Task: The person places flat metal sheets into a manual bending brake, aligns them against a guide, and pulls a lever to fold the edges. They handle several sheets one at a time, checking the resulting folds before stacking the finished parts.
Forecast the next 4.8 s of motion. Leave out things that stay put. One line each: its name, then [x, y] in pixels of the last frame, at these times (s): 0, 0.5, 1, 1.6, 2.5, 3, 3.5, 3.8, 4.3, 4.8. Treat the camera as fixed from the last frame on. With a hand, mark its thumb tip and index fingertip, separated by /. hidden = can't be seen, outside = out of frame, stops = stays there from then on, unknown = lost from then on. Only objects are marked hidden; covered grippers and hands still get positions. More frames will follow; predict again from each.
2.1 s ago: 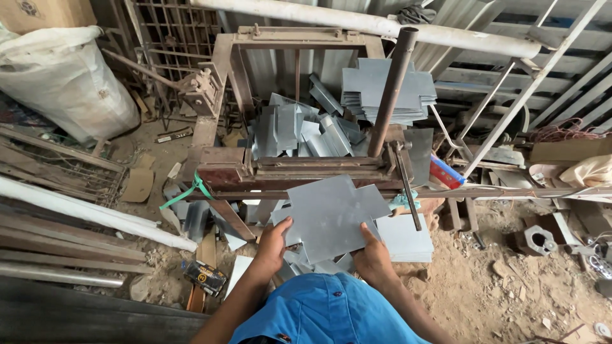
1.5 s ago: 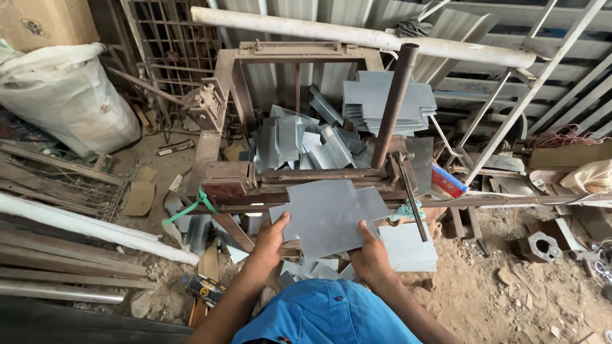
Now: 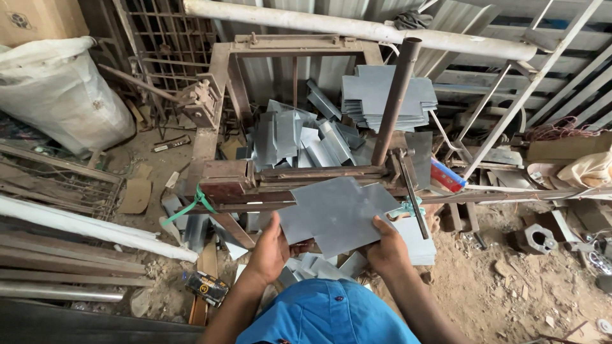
notched galvanized metal sheet: [338, 215] [344, 232] [325, 218] [355, 190] [329, 204] [332, 209] [335, 207] [330, 208] [330, 203] [331, 201]
ball-peen hammer: [408, 189] [408, 189] [408, 189] [408, 189] [413, 179] [418, 197] [303, 185] [295, 168] [286, 179] [290, 188]
left hand: [275, 214]/[302, 216] [296, 239]/[305, 235] [305, 206]/[283, 160] [319, 197]/[311, 195] [296, 200]/[293, 221] [297, 200]/[298, 206] [303, 201]/[301, 215] stops
right hand: [377, 219]/[370, 216] [381, 240]/[376, 237] [364, 231]/[354, 234] [377, 227]/[356, 249] [414, 198]/[420, 178] [423, 223]/[430, 201] [335, 203]/[328, 182] [340, 196]/[334, 172] [332, 201]/[323, 175] [329, 204]/[321, 178]

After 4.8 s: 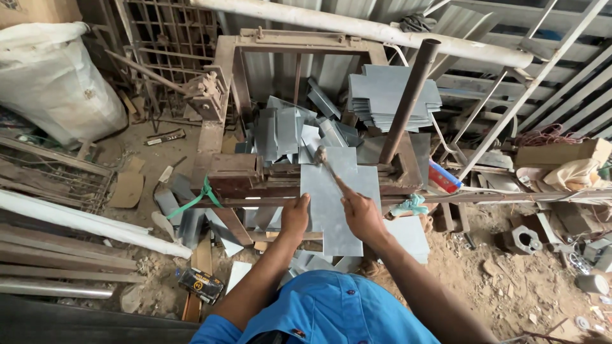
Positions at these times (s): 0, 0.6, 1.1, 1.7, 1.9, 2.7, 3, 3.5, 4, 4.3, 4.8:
notched galvanized metal sheet: [338, 197] [338, 198] [341, 189] [342, 188] [340, 188] [325, 191] [309, 193] [315, 196] [336, 191] [352, 201] [315, 199]
ball-peen hammer: [336, 178] [353, 185] [380, 174] [379, 177] [376, 174] [447, 180] [427, 185] [420, 179] [431, 182] stops
left hand: [308, 196]/[310, 209] [315, 193]/[317, 198] [315, 196]/[309, 210] [321, 198]/[310, 211] [322, 198]/[308, 211] [291, 199]/[291, 214] [277, 201]/[279, 215] [282, 202]/[281, 219] [295, 193]/[287, 212] [317, 195]/[313, 208] [287, 195]/[290, 198]
right hand: [343, 199]/[336, 173] [360, 210]/[357, 187] [381, 209]/[383, 184] [373, 211]/[374, 185] [371, 208]/[371, 180] [427, 207]/[444, 189] [423, 209]/[427, 191] [406, 194]/[417, 177] [377, 208]/[380, 179] [380, 205]/[373, 199] [392, 193]/[397, 182]

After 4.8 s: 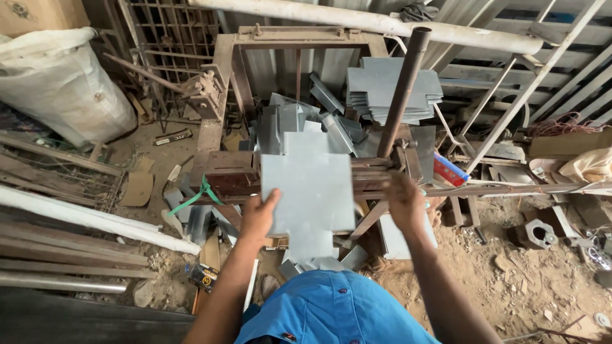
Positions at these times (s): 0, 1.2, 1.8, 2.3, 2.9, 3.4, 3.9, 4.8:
notched galvanized metal sheet: [307, 194] [269, 177] [264, 177] [267, 180] [266, 180] [292, 187] [299, 196] [321, 190]
ball-peen hammer: [406, 164] [296, 173] [227, 148] [235, 157] [278, 157] [402, 213] [408, 165] [405, 180]
left hand: [277, 191]/[282, 194] [239, 179]/[241, 183] [241, 179]/[246, 181] [243, 182]/[248, 184] [241, 189]/[248, 191] [260, 199]/[266, 212] [265, 208]/[271, 222] [283, 195]/[293, 196]
right hand: [384, 186]/[390, 175] [330, 208]/[325, 181] [271, 173]/[254, 153] [270, 175]/[256, 156] [309, 186]/[307, 162] [406, 247]/[413, 233] [416, 187]/[416, 170] [355, 194]/[348, 185]

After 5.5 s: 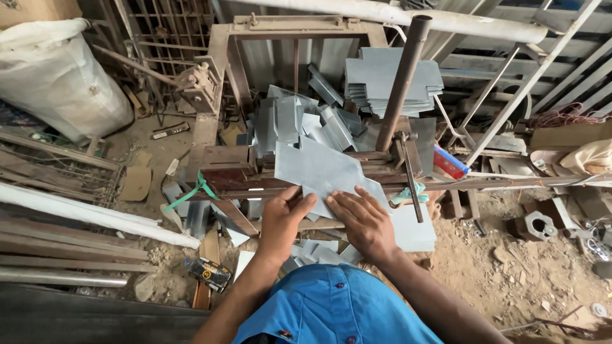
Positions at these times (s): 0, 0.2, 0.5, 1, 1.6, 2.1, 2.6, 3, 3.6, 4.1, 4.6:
notched galvanized metal sheet: [328, 178] [333, 177] [347, 169] [318, 164] [299, 177] [284, 173] [279, 171] [276, 174] stops
ball-peen hammer: [409, 175] [409, 175] [409, 175] [409, 175] [409, 175] [409, 164] [364, 173] [240, 138] [232, 140] [222, 147] [231, 137]
left hand: [311, 199]/[314, 198] [307, 203]/[312, 193] [309, 200]/[315, 187] [327, 205]/[332, 183] [276, 191]/[283, 196] [254, 179]/[261, 196] [249, 172]/[253, 179] stops
right hand: [350, 215]/[329, 198] [343, 221]/[324, 200] [346, 220]/[330, 195] [329, 205]/[320, 178] [360, 194]/[364, 183] [411, 184]/[419, 168] [371, 213]/[373, 194] [287, 167]/[276, 145] [283, 166]/[269, 148] [275, 167]/[259, 147] [281, 163]/[266, 142]

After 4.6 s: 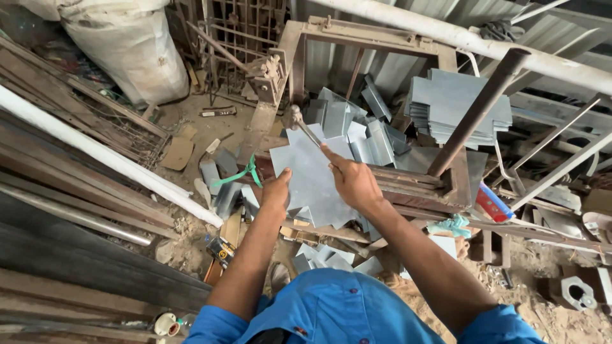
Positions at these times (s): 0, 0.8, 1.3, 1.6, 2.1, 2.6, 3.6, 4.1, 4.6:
notched galvanized metal sheet: [317, 174] [316, 177] [319, 177] [321, 175] [337, 158] [348, 201] [300, 188] stops
ball-peen hammer: [312, 137] [310, 150] [338, 157] [340, 161] [363, 162] [392, 174] [327, 159] [320, 146] [321, 154]
left hand: [289, 169]/[292, 173] [291, 172]/[294, 175] [300, 178]/[305, 186] [322, 184]/[316, 197] [362, 189]/[352, 179] [323, 199]/[322, 196] [274, 186]/[275, 185] stops
right hand: [333, 168]/[323, 144] [332, 173]/[321, 152] [337, 197]/[347, 163] [329, 234]/[338, 194] [360, 213]/[360, 207] [387, 201]/[380, 210] [339, 180]/[331, 153] stops

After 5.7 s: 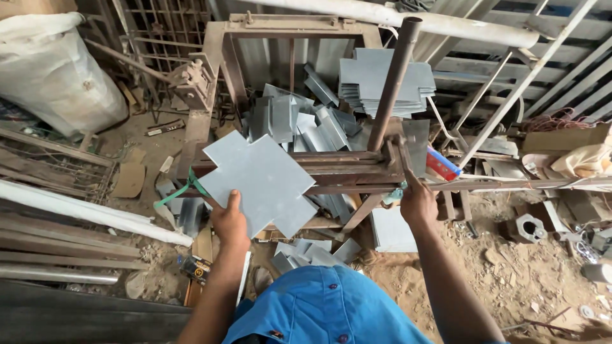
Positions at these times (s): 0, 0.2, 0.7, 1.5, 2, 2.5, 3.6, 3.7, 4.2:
notched galvanized metal sheet: [258, 183] [279, 189] [304, 184] [325, 211] [321, 199] [326, 192] [315, 185] stops
left hand: [234, 192]/[228, 190] [253, 200]/[254, 202] [302, 214]/[303, 207] [265, 205]/[275, 205] [276, 193]/[280, 193] [281, 180]/[284, 177] [275, 173]/[274, 181] stops
right hand: [408, 188]/[410, 168] [400, 184]/[402, 164] [365, 232]/[340, 209] [369, 211]/[356, 212] [365, 195]/[353, 197] [368, 186]/[359, 187] [359, 182]/[352, 190] [366, 179]/[358, 183] [356, 175]/[354, 175]

